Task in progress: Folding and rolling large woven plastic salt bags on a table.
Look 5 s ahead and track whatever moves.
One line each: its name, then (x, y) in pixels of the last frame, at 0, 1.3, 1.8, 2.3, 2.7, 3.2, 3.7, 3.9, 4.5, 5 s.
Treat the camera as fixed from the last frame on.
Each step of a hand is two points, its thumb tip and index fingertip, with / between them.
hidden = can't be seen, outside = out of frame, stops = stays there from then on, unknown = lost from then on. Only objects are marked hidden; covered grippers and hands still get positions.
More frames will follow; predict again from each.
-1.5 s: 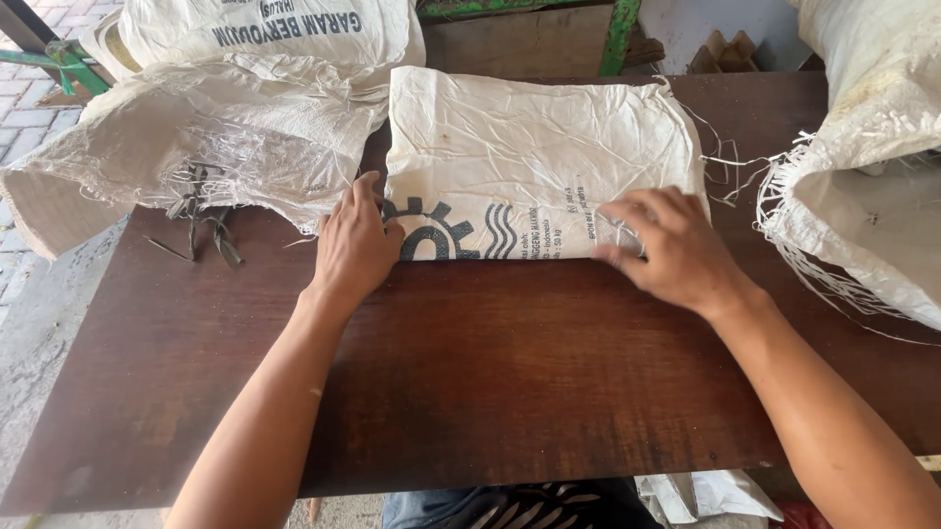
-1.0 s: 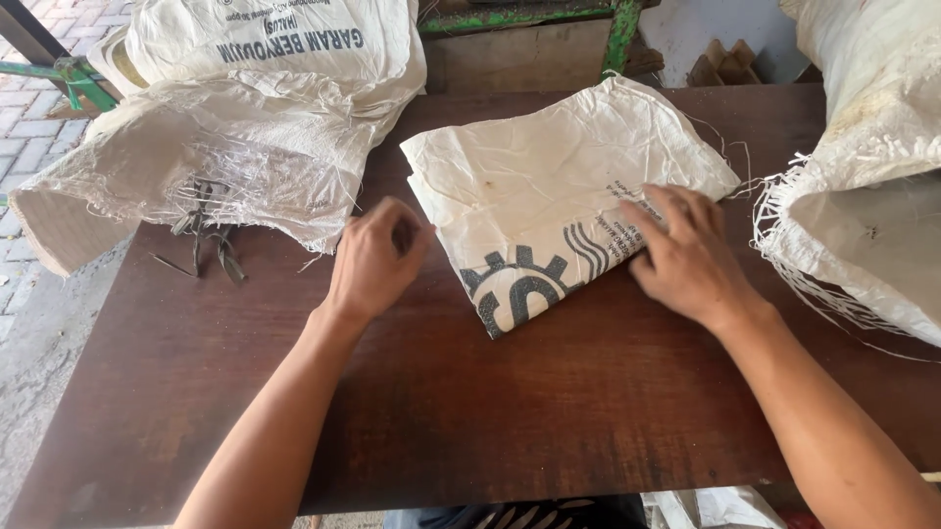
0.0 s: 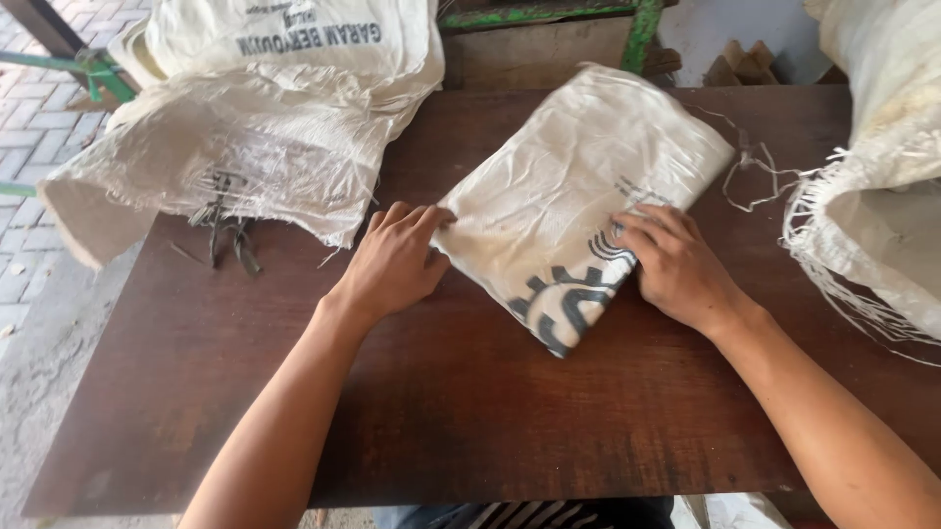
white woven salt bag with gear logo: (581, 206) (546, 225) (550, 208) (562, 179) (554, 185) (551, 189) (555, 185) (552, 189) (539, 207) (534, 210)
left hand: (442, 251)/(448, 217) (434, 268)/(477, 222) (432, 262)/(456, 232) (460, 231)/(432, 247) (459, 223)/(429, 247) (456, 220)/(437, 239) (454, 218)/(432, 235) (454, 220)/(431, 240) (451, 227)/(431, 236) (450, 240)/(433, 187)
right hand: (640, 246)/(617, 238) (632, 271)/(633, 234) (630, 262)/(631, 237) (630, 245)/(626, 243) (635, 225)/(623, 224) (646, 209)/(632, 226) (644, 215)/(636, 212) (640, 215)/(632, 214) (619, 230)/(629, 227) (607, 243)/(608, 198)

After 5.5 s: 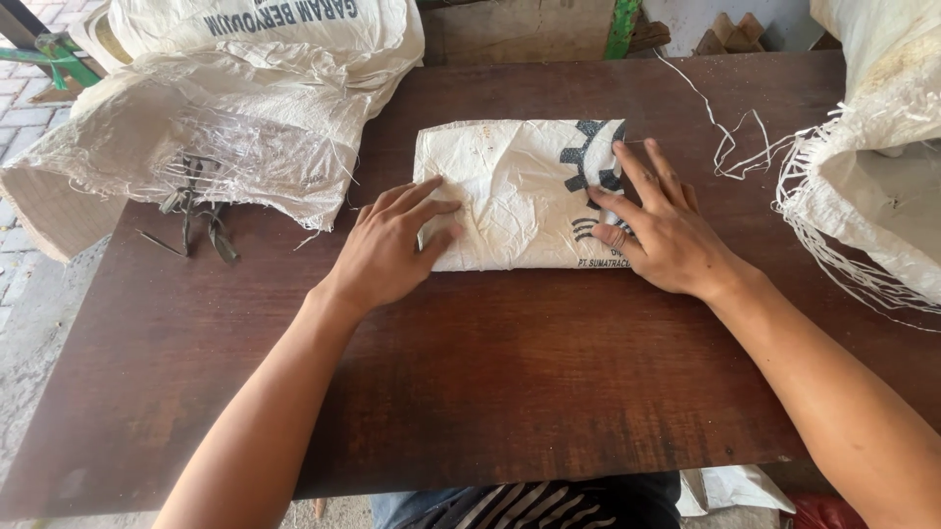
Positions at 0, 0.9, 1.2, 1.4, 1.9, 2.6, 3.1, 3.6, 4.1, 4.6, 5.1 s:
white woven salt bag with gear logo: (523, 195) (536, 195) (510, 180) (509, 176) (529, 166) (543, 161) (529, 158) (533, 159) (527, 160) (526, 156) (538, 176)
left hand: (454, 232)/(454, 205) (478, 264)/(485, 231) (433, 243)/(451, 208) (430, 242)/(443, 196) (460, 273)/(484, 203) (459, 249)/(476, 218) (465, 256)/(475, 225) (466, 253)/(486, 212) (459, 228)/(463, 212) (458, 229)/(462, 224) (469, 238)/(455, 235)
right hand: (595, 237)/(592, 197) (554, 289)/(567, 260) (556, 298)/(555, 247) (561, 285)/(558, 229) (573, 264)/(561, 229) (575, 259)/(567, 226) (588, 254)/(564, 220) (601, 226)/(592, 203) (576, 260)/(580, 205) (590, 235)/(581, 216) (590, 235)/(583, 229)

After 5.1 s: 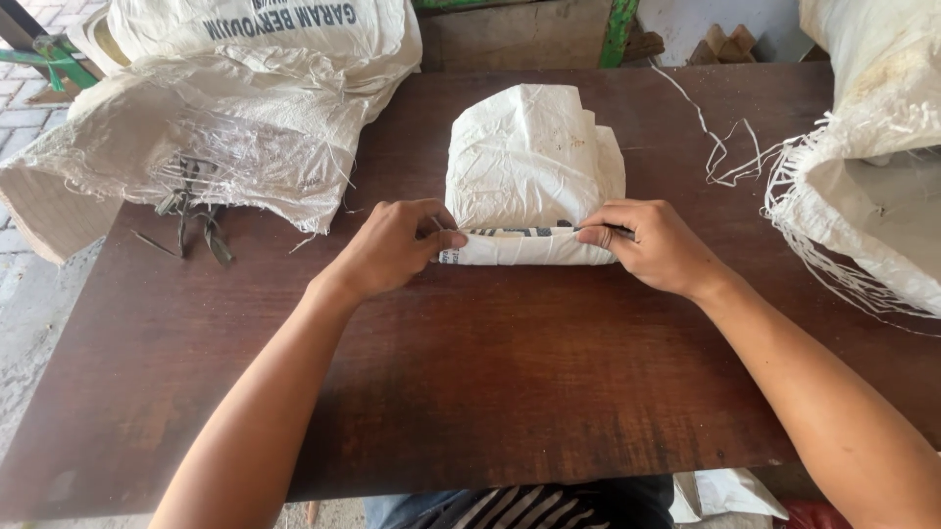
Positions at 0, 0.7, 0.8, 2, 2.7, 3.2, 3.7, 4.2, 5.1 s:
left hand: (465, 241)/(450, 238) (458, 238)/(442, 229) (459, 240)/(443, 233) (465, 276)/(446, 246) (485, 280)/(466, 223) (489, 272)/(479, 239) (490, 273)/(479, 242) (490, 272)/(472, 239) (489, 270)/(466, 232)
right hand: (584, 239)/(577, 233) (571, 242)/(572, 229) (571, 243)/(572, 232) (570, 243)/(576, 226) (571, 238)/(577, 228) (569, 240)/(574, 229) (568, 241)/(575, 230) (572, 239)/(571, 230) (563, 284)/(567, 242)

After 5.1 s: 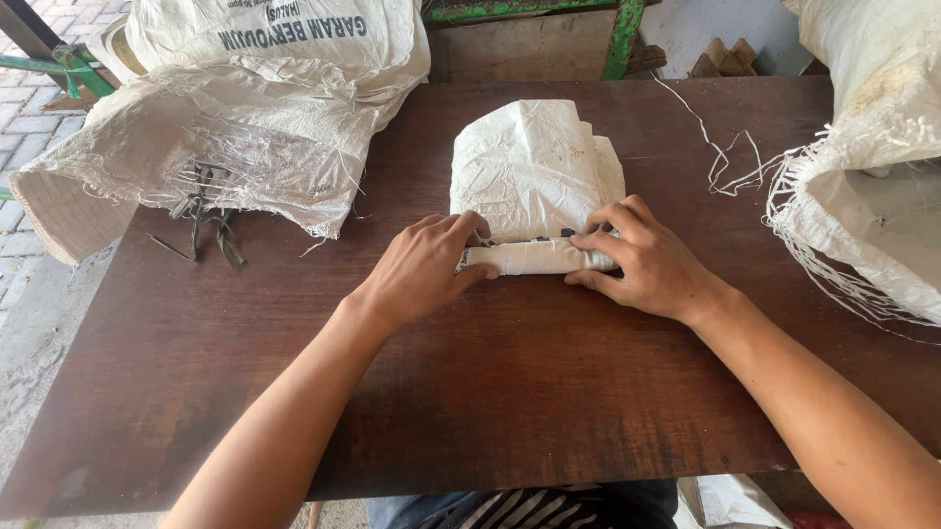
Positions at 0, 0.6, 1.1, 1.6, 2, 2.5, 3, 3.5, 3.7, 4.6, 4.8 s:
white woven salt bag with gear logo: (535, 191) (534, 186) (535, 184) (534, 184) (535, 186) (538, 193) (545, 191) stops
left hand: (496, 274)/(474, 236) (486, 269)/(474, 238) (478, 271)/(465, 241) (475, 260)/(463, 240) (479, 243)/(448, 240) (480, 241)/(448, 230) (480, 255)/(467, 220) (487, 255)/(476, 221) (494, 243)/(479, 229) (494, 271)/(478, 243) (495, 278)/(483, 244)
right hand: (569, 289)/(573, 247) (572, 261)/(572, 244) (573, 257)/(574, 238) (575, 255)/(577, 237) (590, 244)/(576, 236) (581, 243)/(580, 237) (578, 242)/(581, 235) (588, 231)/(585, 231) (589, 229)/(584, 231) (584, 221)/(595, 216) (586, 219)/(596, 215)

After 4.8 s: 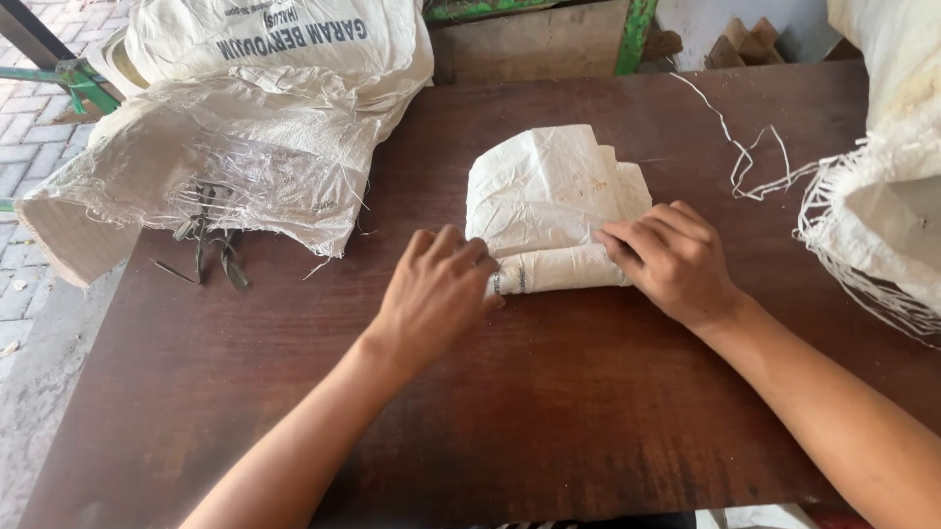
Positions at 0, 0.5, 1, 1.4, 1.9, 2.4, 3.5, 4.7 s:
white woven salt bag with gear logo: (556, 213) (556, 210) (554, 214) (548, 229) (552, 227) (544, 226) (538, 234) (541, 268)
left hand: (500, 300)/(487, 263) (498, 284)/(484, 267) (507, 273)/(485, 265) (499, 263)/(475, 250) (491, 286)/(481, 250) (484, 270)/(480, 255) (483, 295)/(464, 250) (502, 291)/(470, 274)
right hand: (597, 236)/(608, 232) (581, 296)/(602, 245) (590, 282)/(599, 247) (596, 269)/(598, 257) (586, 263)/(592, 256) (584, 267)/(588, 249) (583, 283)/(578, 251) (579, 266)/(596, 271)

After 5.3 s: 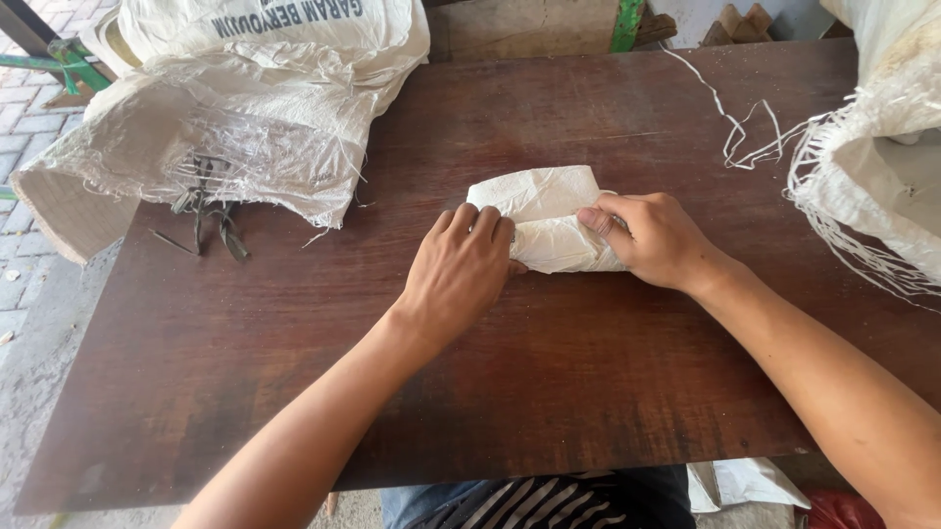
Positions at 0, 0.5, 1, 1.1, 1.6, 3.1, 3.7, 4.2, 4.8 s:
white woven salt bag with gear logo: (543, 223) (536, 217) (535, 229) (536, 233) (540, 240) (548, 260) (546, 259) (545, 255) (547, 251)
left hand: (517, 268)/(497, 229) (519, 249)/(496, 224) (518, 236)/(485, 223) (516, 236)/(484, 226) (525, 278)/(493, 205) (543, 297)/(492, 247) (542, 295)/(492, 251) (539, 297)/(506, 224) (521, 293)/(503, 217)
right hand: (581, 216)/(598, 228) (582, 217)/(594, 209) (550, 266)/(586, 214) (549, 268)/(586, 219) (551, 262)/(596, 238) (565, 258)/(571, 218) (570, 322)/(554, 216) (568, 290)/(568, 220) (563, 285)/(565, 214)

